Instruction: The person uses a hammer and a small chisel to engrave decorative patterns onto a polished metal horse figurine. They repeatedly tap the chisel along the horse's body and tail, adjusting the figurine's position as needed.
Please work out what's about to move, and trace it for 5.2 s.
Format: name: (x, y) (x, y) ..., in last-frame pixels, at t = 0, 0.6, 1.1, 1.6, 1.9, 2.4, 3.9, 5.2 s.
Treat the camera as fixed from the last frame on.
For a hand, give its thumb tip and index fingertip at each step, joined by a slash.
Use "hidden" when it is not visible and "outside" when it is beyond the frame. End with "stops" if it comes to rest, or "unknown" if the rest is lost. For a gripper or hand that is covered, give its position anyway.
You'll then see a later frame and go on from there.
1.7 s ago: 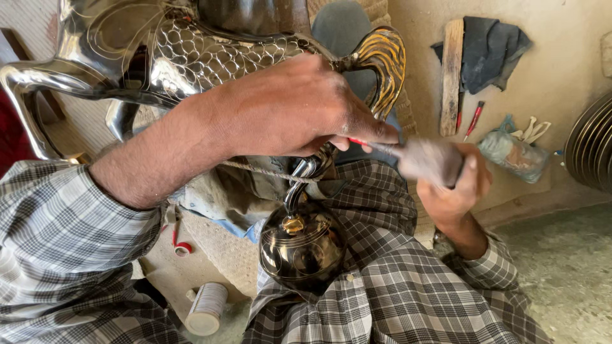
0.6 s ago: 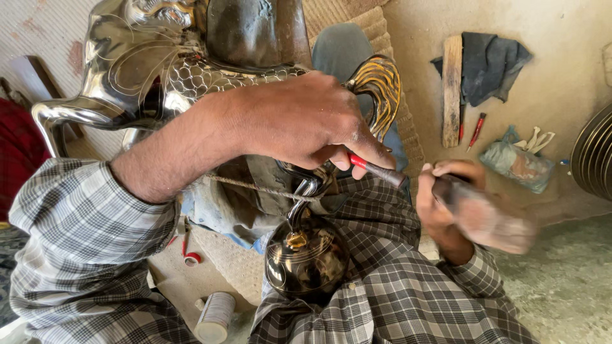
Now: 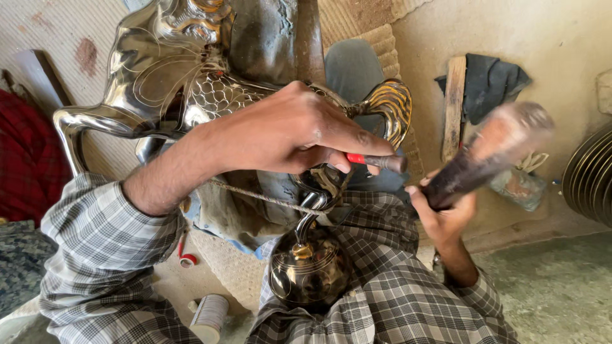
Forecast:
dark wooden mallet: (485, 156) (521, 206) (441, 139) (495, 94) (564, 73) (547, 74) (355, 83) (414, 99)
small chisel with red band: (375, 161) (373, 167) (362, 140) (350, 135) (354, 135) (307, 114) (286, 128) (243, 116)
left hand: (350, 168)/(395, 156) (334, 165)/(394, 159) (316, 148)/(373, 123) (310, 139)/(347, 113) (310, 146)/(346, 112) (316, 134)/(314, 91) (297, 135)/(273, 97) (265, 129)/(230, 95)
right hand: (413, 188)/(451, 161) (448, 178)/(476, 176) (461, 153)/(491, 128) (470, 136)/(516, 81) (502, 125)/(511, 132) (501, 130)/(587, 65) (457, 86)/(380, 32) (402, 116)/(446, 73)

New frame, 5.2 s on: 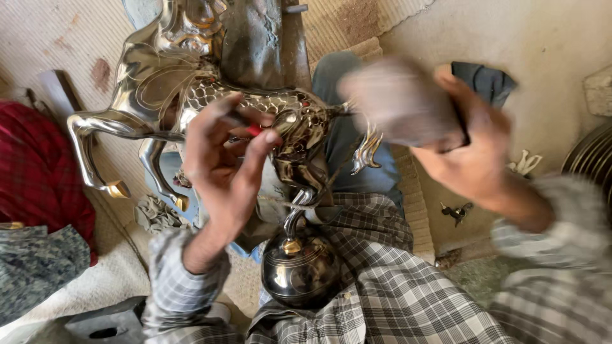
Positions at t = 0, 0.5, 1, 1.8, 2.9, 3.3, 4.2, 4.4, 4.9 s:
dark wooden mallet: (404, 105) (457, 128) (520, 154) (440, 164) (453, 203) (502, 177) (422, 101) (507, 80) (418, 113)
small chisel with red band: (245, 123) (344, 107) (344, 117) (370, 148) (382, 134) (372, 135) (356, 118) (341, 121) (338, 129)
left hand: (266, 135)/(232, 104) (335, 129)/(340, 86) (327, 129)/(346, 98) (341, 150)/(385, 138) (366, 134)/(400, 127) (350, 147)/(387, 124) (337, 134)/(360, 101) (331, 130)/(349, 95) (332, 134)/(352, 108)
right hand: (395, 122)/(431, 81) (404, 175)/(431, 156) (456, 160)/(522, 130) (406, 187)/(432, 169) (410, 193)/(462, 187) (437, 182)/(516, 170) (441, 146)/(457, 89) (463, 120)/(504, 55) (459, 139)/(469, 88)

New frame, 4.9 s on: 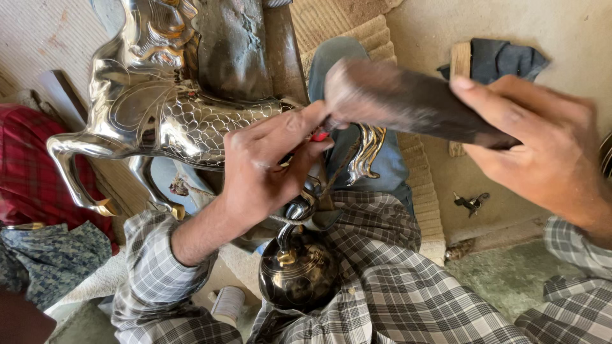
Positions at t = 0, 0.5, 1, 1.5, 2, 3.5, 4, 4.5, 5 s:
dark wooden mallet: (416, 103) (522, 145) (497, 207) (489, 226) (507, 157) (410, 41) (423, 94) (510, 190) (476, 137)
small chisel with red band: (323, 130) (368, 150) (371, 171) (368, 187) (371, 141) (294, 128) (328, 130) (374, 167) (369, 134)
left hand: (319, 134)/(335, 107) (347, 158)/(385, 140) (340, 162)/(388, 161) (337, 174)/(386, 187) (344, 149)/(391, 127) (305, 143)/(293, 106) (322, 138)/(333, 108) (336, 155)/(392, 161) (338, 145)/(377, 124)
right hand: (466, 128)/(473, 73) (433, 170)/(495, 140) (417, 185)/(448, 177) (416, 191)/(438, 180) (444, 170)/(510, 157) (465, 87)/(436, 7) (489, 133)/(503, 96) (438, 180)/(458, 177) (453, 167)/(506, 133)

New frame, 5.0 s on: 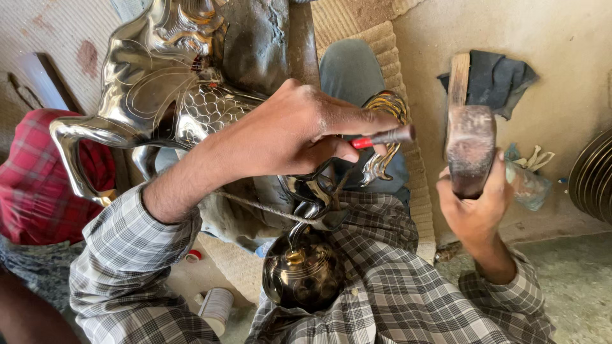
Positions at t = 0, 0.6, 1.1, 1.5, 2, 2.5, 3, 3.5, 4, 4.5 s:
dark wooden mallet: (471, 148) (445, 139) (450, 38) (461, 27) (506, 38) (466, 121) (539, 113) (454, 118) (495, 44) (384, 30)
small chisel with red band: (381, 139) (367, 140) (309, 120) (302, 135) (335, 121) (371, 141) (367, 135) (366, 137) (322, 115) (283, 130)
left hand: (348, 148)/(390, 130) (329, 143)/(383, 127) (317, 134)/(312, 92) (316, 148)/(299, 118) (327, 147)/(333, 97) (341, 150)/(377, 128) (342, 153)/(380, 125) (336, 149)/(379, 120) (320, 135)/(325, 94) (304, 145)/(281, 109)
right hand: (447, 175)/(499, 145) (455, 159)/(485, 138) (473, 103)/(474, 9) (492, 84)/outside (508, 102)/(521, 83) (461, 158)/(511, 108) (469, 161)/(531, 126) (463, 154)/(502, 103) (469, 123)/(479, 48) (506, 81)/(408, 44)

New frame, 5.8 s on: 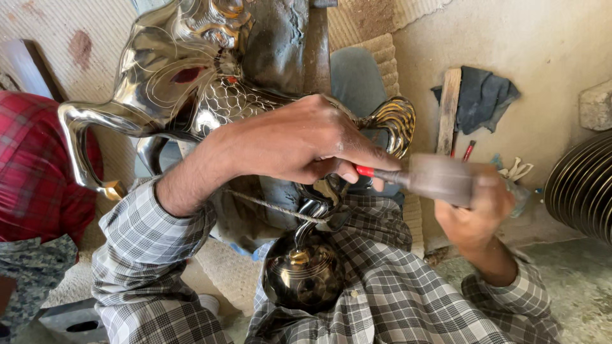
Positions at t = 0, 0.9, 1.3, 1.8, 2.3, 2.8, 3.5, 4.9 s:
dark wooden mallet: (442, 180) (569, 64) (447, 98) (468, 108) (580, 116) (446, 61) (348, 61) (490, 150)
small chisel with red band: (381, 174) (313, 115) (350, 129) (339, 118) (346, 130) (320, 127) (282, 131) (337, 125)
left hand: (347, 172)/(398, 168) (325, 136)/(311, 96) (339, 143)/(357, 105) (340, 142)/(352, 99) (335, 147)/(355, 104) (323, 141)/(316, 103) (307, 144)/(276, 114) (330, 144)/(352, 112)
right hand: (447, 184)/(471, 177) (489, 114)/(557, 46) (484, 139)/(490, 90) (478, 149)/(512, 100) (495, 139)/(538, 83) (488, 109)/(494, 28) (462, 103)/(377, 48) (468, 167)/(529, 152)

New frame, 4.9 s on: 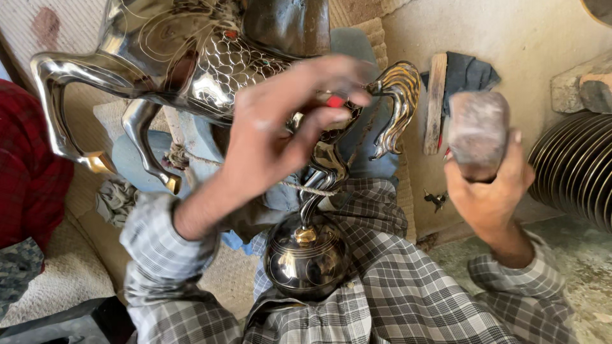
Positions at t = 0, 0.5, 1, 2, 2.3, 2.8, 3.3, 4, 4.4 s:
dark wooden mallet: (477, 134) (487, 55) (418, 50) (438, 114) (555, 169) (454, 185) (432, 179) (487, 209) (468, 150)
small chisel with red band: (342, 97) (279, 100) (303, 109) (355, 123) (374, 142) (385, 155) (374, 162) (397, 124) (383, 146)
left hand: (332, 121)/(361, 78) (307, 112)/(272, 87) (320, 115)/(307, 87) (320, 124)/(370, 107) (315, 126)/(368, 127) (342, 132)/(402, 138) (340, 157)/(396, 153) (344, 128)/(404, 117) (350, 139)/(404, 131)
right hand: (455, 153)/(515, 130) (505, 93)/(477, 38) (493, 91)/(455, 35) (488, 134)/(508, 104) (489, 154)/(532, 142) (443, 161)/(465, 168) (437, 173)/(475, 167) (401, 167)/(422, 165) (403, 167)/(456, 148)

